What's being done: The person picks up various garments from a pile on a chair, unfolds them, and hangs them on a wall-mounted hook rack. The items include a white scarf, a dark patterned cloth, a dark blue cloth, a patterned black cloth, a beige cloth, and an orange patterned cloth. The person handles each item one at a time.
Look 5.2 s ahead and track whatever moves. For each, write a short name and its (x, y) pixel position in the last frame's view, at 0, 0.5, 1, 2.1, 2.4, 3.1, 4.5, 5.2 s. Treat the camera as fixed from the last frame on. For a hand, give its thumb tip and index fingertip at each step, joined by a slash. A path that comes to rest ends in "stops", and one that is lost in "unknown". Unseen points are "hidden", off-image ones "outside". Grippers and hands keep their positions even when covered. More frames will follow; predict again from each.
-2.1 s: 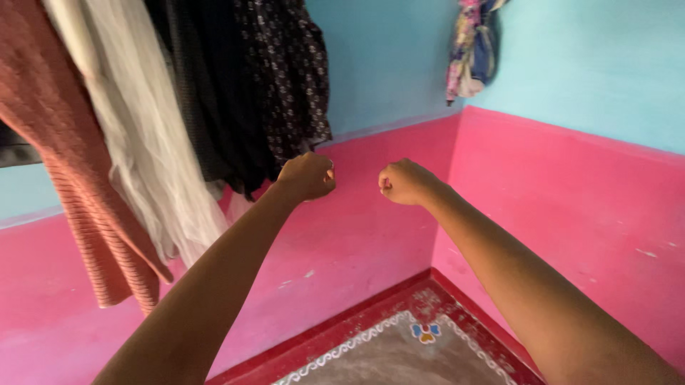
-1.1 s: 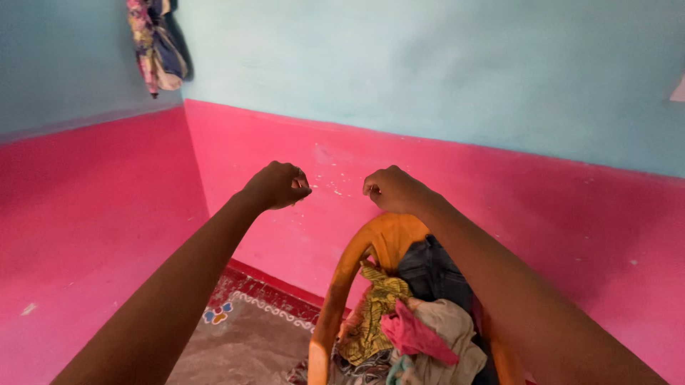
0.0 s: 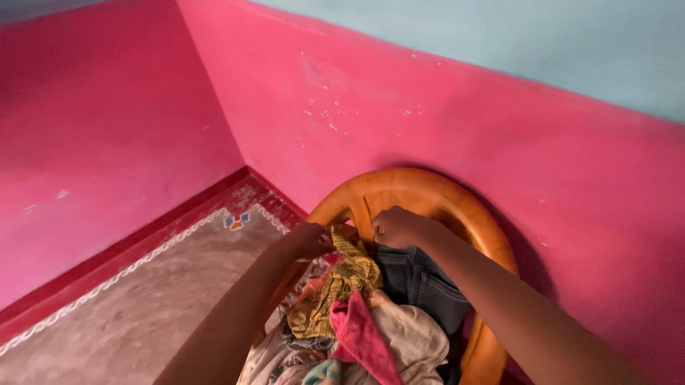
beige scarf: (407, 337) (407, 337) (406, 364) (499, 286) (565, 155) hidden hidden hidden
left hand: (332, 248)/(329, 243) (334, 323)/(324, 325) (356, 376)/(325, 352) (367, 350)/(360, 350) (408, 308)/(398, 302) unknown
right hand: (380, 241)/(379, 241) (374, 290)/(370, 281) (393, 301)/(391, 289) (536, 27)/(525, 43) outside unknown

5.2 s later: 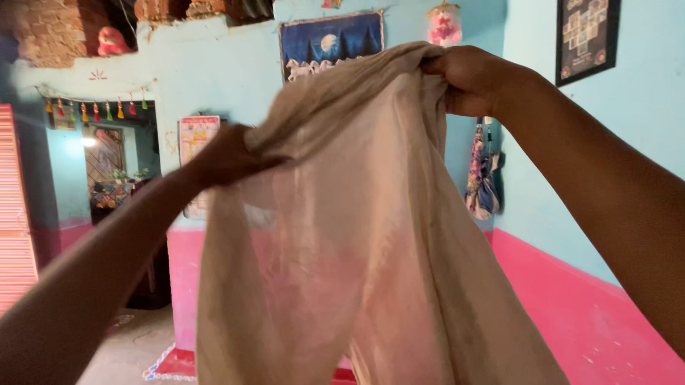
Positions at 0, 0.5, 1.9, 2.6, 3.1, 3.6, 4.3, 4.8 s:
beige scarf: (353, 203) (317, 208) (332, 210) (346, 185) (350, 163) (365, 155) (367, 140) (365, 139)
left hand: (280, 154)/(258, 153) (247, 158)/(249, 161) (324, 202)/(328, 199) (342, 169)/(345, 167) (336, 165)/(336, 148) (360, 143)/(355, 134) (356, 127)/(352, 120) (357, 118)/(351, 106)
right hand: (421, 63)/(402, 67) (355, 118)/(362, 124) (332, 176)/(336, 177) (347, 167)/(351, 161) (360, 158)/(363, 152) (362, 141)/(362, 140) (361, 116)/(359, 113) (357, 110)/(354, 105)

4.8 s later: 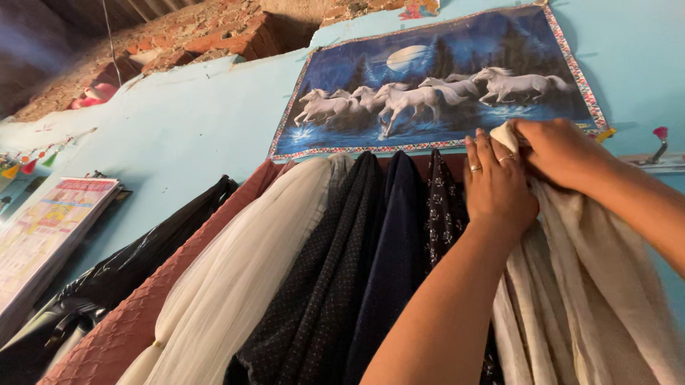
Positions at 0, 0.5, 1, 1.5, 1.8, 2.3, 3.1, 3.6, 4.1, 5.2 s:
beige scarf: (573, 278) (568, 279) (539, 250) (540, 255) (539, 255) (529, 263) (531, 274) (540, 285) (534, 313) (524, 345)
left hand: (522, 182)/(494, 134) (498, 166)/(481, 147) (474, 154)/(473, 119) (465, 161)/(467, 140) (465, 158)/(460, 128) (466, 146)/(470, 129) (469, 153)/(462, 149) (465, 143)/(466, 142) (469, 154)/(473, 141) (471, 177)/(474, 156)
right hand: (523, 148)/(509, 128) (513, 143)/(506, 132) (485, 134)/(474, 120) (497, 147)/(477, 129) (474, 143)/(448, 93) (489, 136)/(465, 126) (491, 143)/(473, 135) (488, 141)/(481, 136) (494, 141)/(497, 152) (486, 183)/(490, 151)

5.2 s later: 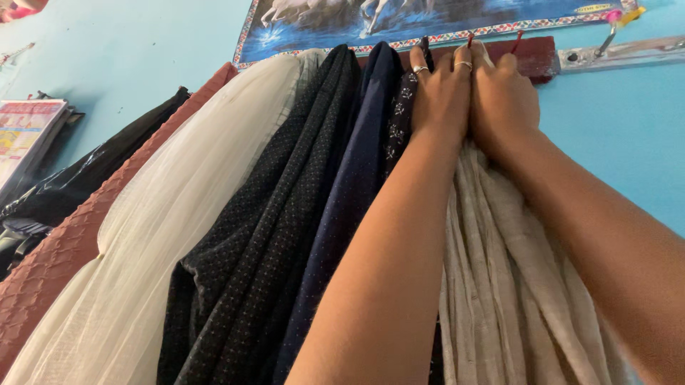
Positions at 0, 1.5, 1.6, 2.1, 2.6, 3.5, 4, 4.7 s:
beige scarf: (503, 257) (525, 323) (532, 341) outside outside outside outside outside
left hand: (458, 78)/(463, 49) (484, 142)/(483, 114) (482, 162)/(475, 124) (484, 271)/(466, 212) (560, 335)/(539, 278) outside/(575, 296) (491, 366)/(498, 313) outside
right hand: (474, 81)/(481, 38) (501, 168)/(504, 117) (509, 175)/(510, 123) (515, 233)/(512, 203) (569, 273)/(564, 246) (566, 281)/(629, 299) outside outside

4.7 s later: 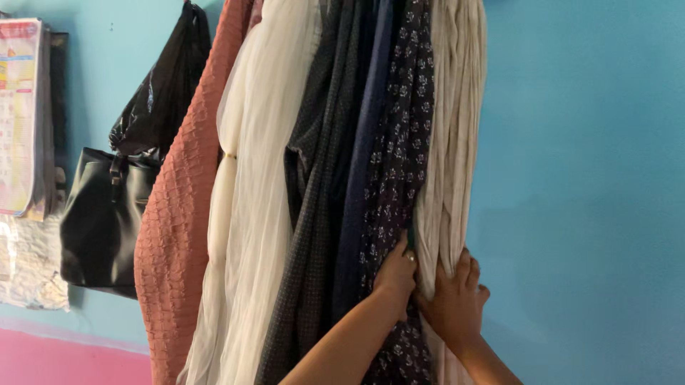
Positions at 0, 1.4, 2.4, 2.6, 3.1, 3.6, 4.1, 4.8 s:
left hand: (398, 319)/(405, 275) outside unknown
right hand: (414, 289)/(437, 248) outside unknown

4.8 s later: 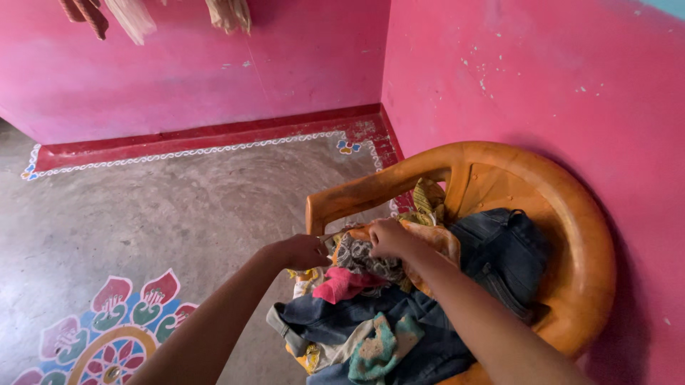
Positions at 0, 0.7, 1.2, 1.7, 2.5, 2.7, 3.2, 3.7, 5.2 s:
black and white patterned scarf: (366, 257) (369, 176) (260, 32) outside outside (151, 13) (116, 13) (14, 23) outside
left hand: (328, 265)/(324, 257) (352, 150)/(343, 147) unknown
right hand: (376, 253)/(382, 248) outside outside unknown

